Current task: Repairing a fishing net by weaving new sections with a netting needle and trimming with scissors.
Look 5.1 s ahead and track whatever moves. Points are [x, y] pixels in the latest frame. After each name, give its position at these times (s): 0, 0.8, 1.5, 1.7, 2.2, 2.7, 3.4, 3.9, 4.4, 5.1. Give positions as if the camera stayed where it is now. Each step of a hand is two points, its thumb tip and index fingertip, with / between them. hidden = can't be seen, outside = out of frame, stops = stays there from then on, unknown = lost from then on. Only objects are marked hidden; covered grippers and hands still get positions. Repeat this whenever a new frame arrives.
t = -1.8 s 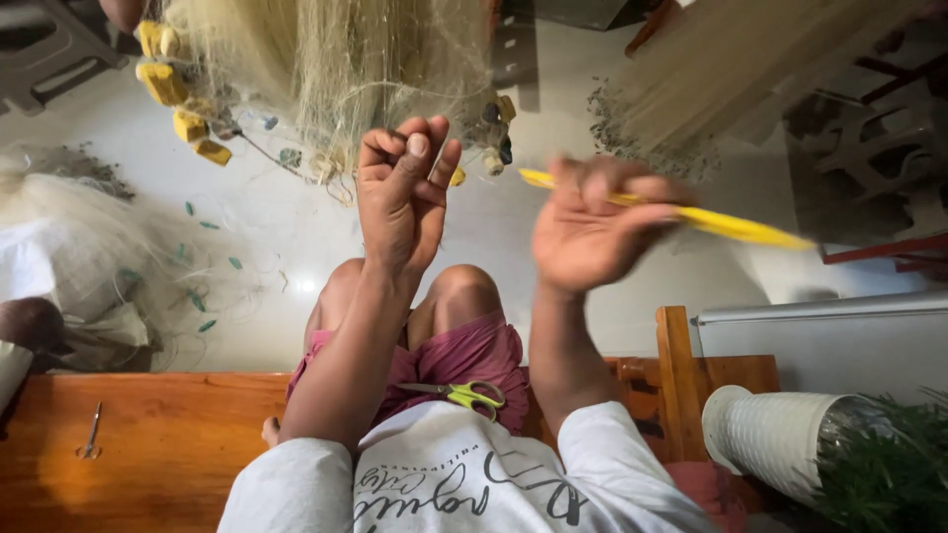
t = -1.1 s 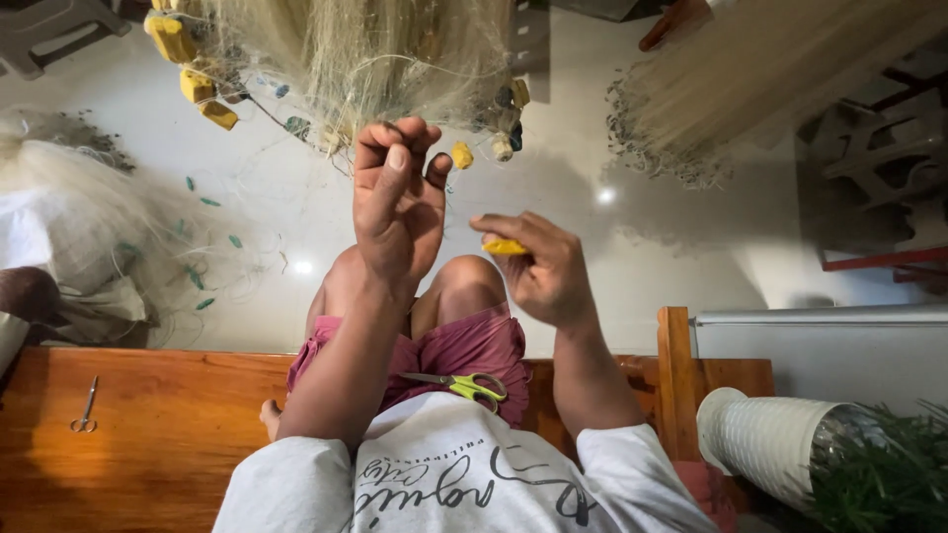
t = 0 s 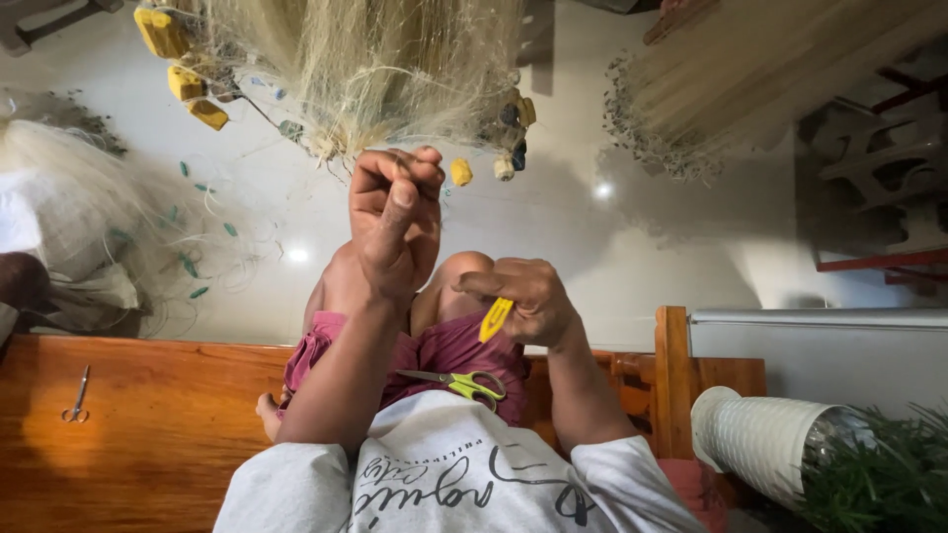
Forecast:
yellow netting needle: [499, 314] [538, 79] [827, 177] [646, 145] [535, 257] [492, 131] outside [706, 206] [656, 215] [668, 186]
pale fishing net with yellow floats: [363, 71] [357, 34] [399, 18] [408, 22] [422, 37] [397, 13] [375, 18] [382, 28] stops
left hand: [406, 187]/[400, 182] [411, 101]/[387, 119] [441, 71]/[423, 88] [428, 72]/[409, 84] [479, 107]/[467, 83] [371, 117]/[380, 119] [436, 114]/[443, 119] [511, 119]/[440, 113] [499, 121]/[431, 124] [470, 112]/[431, 124]
right hand: [471, 297]/[461, 295] [524, 68]/[535, 54] [751, 172]/[714, 141] [636, 181]/[634, 144] [495, 248]/[481, 236] [508, 143]/[495, 136] [489, 33]/outside [734, 215]/[735, 180] [709, 222]/[713, 179] [726, 201]/[733, 184]

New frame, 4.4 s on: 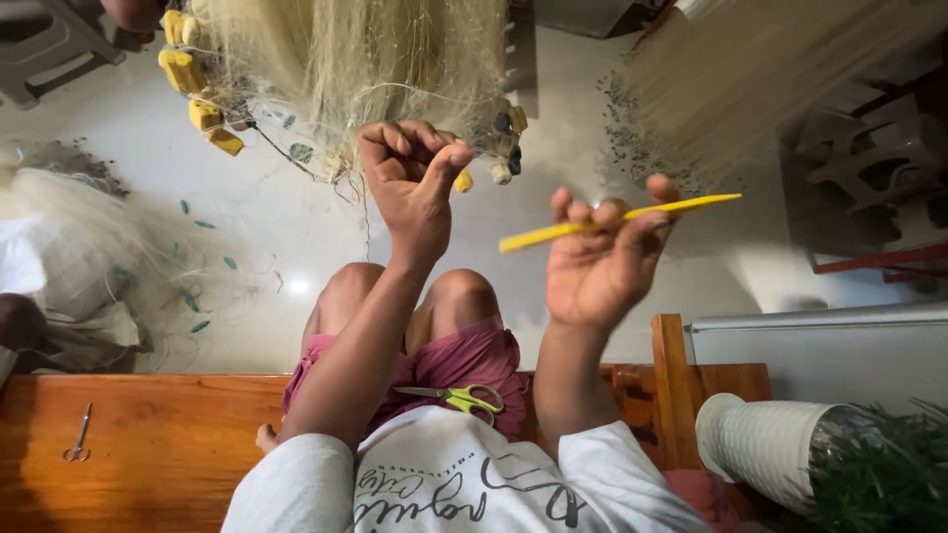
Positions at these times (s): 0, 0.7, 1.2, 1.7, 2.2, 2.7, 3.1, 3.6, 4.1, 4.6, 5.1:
yellow netting needle: [619, 219] [627, 191] [615, 179] [653, 194] [622, 170] [640, 118] [626, 66] [632, 61] [627, 56] [771, 151] [522, 150]
pale fishing net with yellow floats: [355, 71] [352, 68] [354, 75] [369, 78] [379, 81] [378, 82] [373, 75] [364, 75] [361, 76] [365, 76] [357, 78]
left hand: [465, 140]/[403, 147] [437, 134]/[403, 147] [479, 160]/[427, 146] [496, 163]/[442, 149] [545, 186]/[485, 157] [505, 155]/[466, 142] [544, 126]/[478, 132] [498, 121]/[456, 124] [513, 121]/[454, 124] [428, 138]/[395, 141] [473, 159]/[399, 143]
right hand: [668, 222]/[668, 183] [681, 202]/[685, 186] [661, 189]/[667, 175] [694, 207]/[703, 191] [647, 173]/[660, 153] [673, 111]/[675, 76] [682, 36]/[702, 8] [730, 24]/[737, 9] [722, 14]/outside [806, 155]/[810, 96] [543, 158]/[510, 137]

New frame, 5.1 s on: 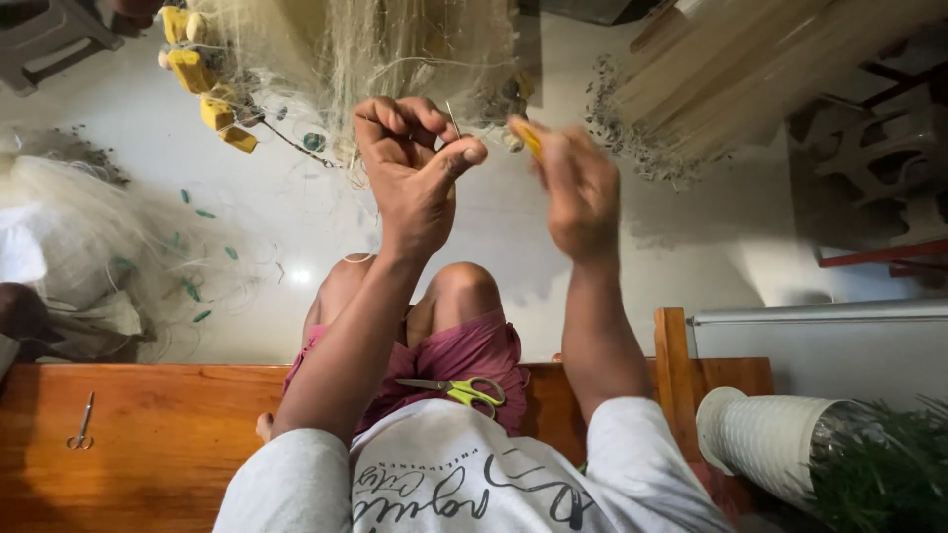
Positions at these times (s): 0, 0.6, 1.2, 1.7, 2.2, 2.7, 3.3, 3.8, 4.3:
yellow netting needle: [527, 138] [532, 116] [549, 121] [529, 231] [503, 265] [568, 230] [497, 156] [447, 93] [788, 143]
pale fishing net with yellow floats: [358, 62] [344, 61] [339, 72] [354, 85] [349, 90] [330, 72] [320, 49] [336, 38] [365, 40]
left hand: [478, 147]/[401, 130] [418, 120]/[390, 130] [385, 135]/[358, 139] [371, 156]/[370, 151] [380, 166]/[366, 157] [367, 163]/[338, 156] [382, 110]/[359, 132] [408, 96]/[385, 113] [405, 79]/[396, 89]
right hand: [549, 146]/[515, 125] [542, 101]/[497, 95] [527, 125]/[527, 106] [498, 227]/[500, 249] [476, 259]/[484, 288] [534, 222]/[540, 258] [507, 161]/[512, 158] [437, 98]/[453, 51] [823, 159]/[788, 115]

